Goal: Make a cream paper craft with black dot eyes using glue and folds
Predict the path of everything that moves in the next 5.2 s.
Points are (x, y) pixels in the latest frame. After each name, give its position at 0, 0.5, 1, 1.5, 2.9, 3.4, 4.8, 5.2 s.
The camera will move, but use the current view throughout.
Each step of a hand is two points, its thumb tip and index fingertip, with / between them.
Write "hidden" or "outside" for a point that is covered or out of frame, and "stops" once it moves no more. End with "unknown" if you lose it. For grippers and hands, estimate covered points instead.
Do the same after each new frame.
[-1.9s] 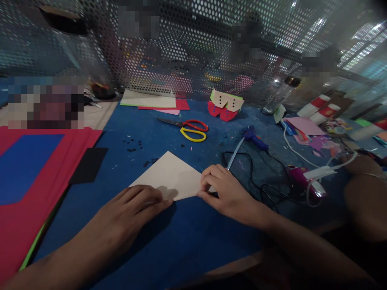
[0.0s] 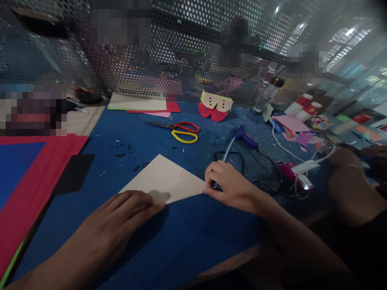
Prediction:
left hand: (141, 214)/(164, 208) (144, 217)/(165, 208) (141, 216)/(164, 208) (141, 215)/(164, 207) (151, 205)/(160, 204) (155, 200)/(156, 207) (159, 198)/(157, 203) (160, 198)/(157, 204)
right hand: (205, 189)/(210, 190) (209, 188)/(213, 189) (214, 185)/(213, 188) (219, 185)/(211, 186) (176, 199)/(179, 197) (175, 199)/(179, 197) (179, 195)/(179, 196) (180, 193)/(179, 196)

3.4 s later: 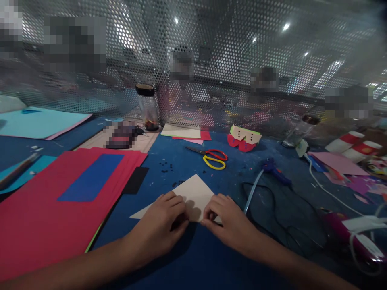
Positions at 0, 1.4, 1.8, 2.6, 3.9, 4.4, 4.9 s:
left hand: (185, 216)/(185, 224) (188, 216)/(186, 220) (189, 217)/(186, 221) (185, 215)/(181, 221) (168, 214)/(164, 219) (159, 211)/(155, 215) (149, 209)/(147, 213)
right hand: (201, 221)/(205, 220) (205, 217)/(205, 219) (206, 216)/(206, 219) (209, 217)/(207, 220) stops

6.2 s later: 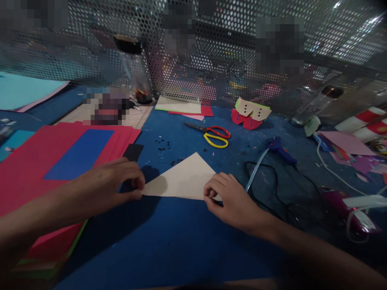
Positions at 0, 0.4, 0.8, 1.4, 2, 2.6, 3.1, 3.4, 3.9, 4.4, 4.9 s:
left hand: (141, 190)/(139, 189) (153, 189)/(149, 194) (154, 189)/(149, 192) (153, 188)/(149, 192) (150, 187)/(145, 191) (138, 187)/(132, 189) (149, 190)/(148, 187) (161, 190)/(159, 196) (169, 191)/(159, 195) (170, 191)/(172, 195) (180, 191)/(174, 196)

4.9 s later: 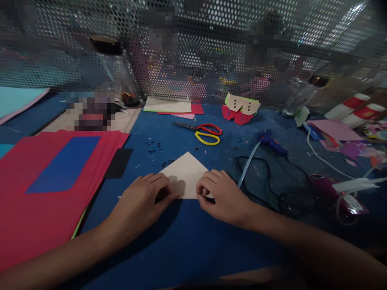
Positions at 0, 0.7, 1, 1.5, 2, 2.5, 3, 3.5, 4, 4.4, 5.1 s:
left hand: (174, 192)/(168, 197) (178, 194)/(172, 197) (173, 192)/(171, 197) (167, 193)/(164, 198) (163, 195)/(161, 199) (160, 195)/(159, 199) (151, 195)/(149, 198) (142, 194)/(139, 197) (143, 195)/(137, 196) (141, 194)/(136, 196) (130, 192)/(131, 194)

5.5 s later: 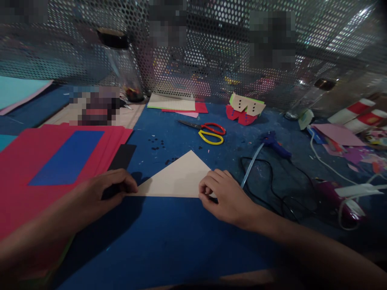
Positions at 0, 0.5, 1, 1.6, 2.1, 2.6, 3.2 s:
left hand: (128, 189)/(133, 191) (169, 194)/(165, 198) (170, 193)/(164, 196) (169, 194)/(164, 195) (167, 194)/(163, 194) stops
right hand: (205, 194)/(203, 196) (205, 194)/(203, 195) (211, 194)/(208, 195) (213, 195)/(211, 194) (221, 196)/(218, 194) (227, 196)/(222, 193) (234, 198)/(225, 195)

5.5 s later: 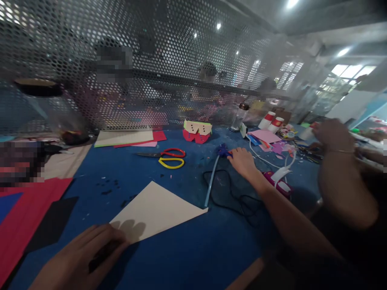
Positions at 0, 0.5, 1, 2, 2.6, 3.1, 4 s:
blue hot glue gun: (226, 152) (222, 153) (215, 154) (213, 157) stops
right hand: (230, 156)/(232, 153) (228, 157)/(225, 152) (221, 159)/(218, 155) (168, 237)/(165, 232) (167, 231)/(168, 231) (166, 233)/(165, 225) (167, 231)/(171, 230)

